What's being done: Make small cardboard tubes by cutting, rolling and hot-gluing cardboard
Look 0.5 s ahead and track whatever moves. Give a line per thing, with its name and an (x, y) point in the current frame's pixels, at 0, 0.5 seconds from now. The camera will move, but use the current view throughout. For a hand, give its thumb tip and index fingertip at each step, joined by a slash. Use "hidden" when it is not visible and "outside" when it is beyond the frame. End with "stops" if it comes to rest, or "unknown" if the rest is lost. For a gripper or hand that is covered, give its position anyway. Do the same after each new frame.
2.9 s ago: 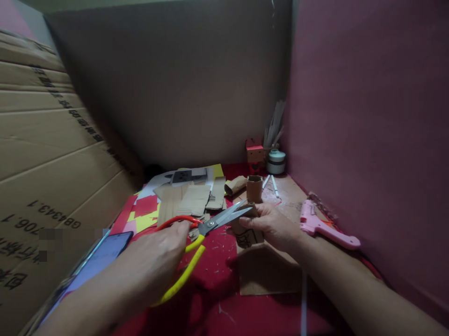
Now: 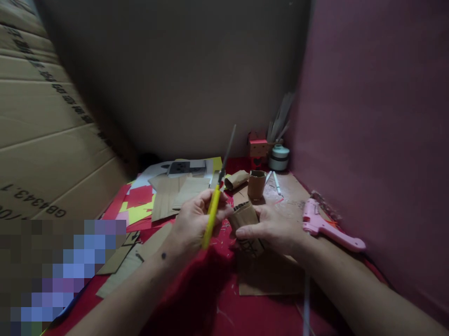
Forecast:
rolled cardboard tube with black print: (247, 228) (251, 219)
right hand: (236, 237)/(234, 225) (241, 228)/(241, 216)

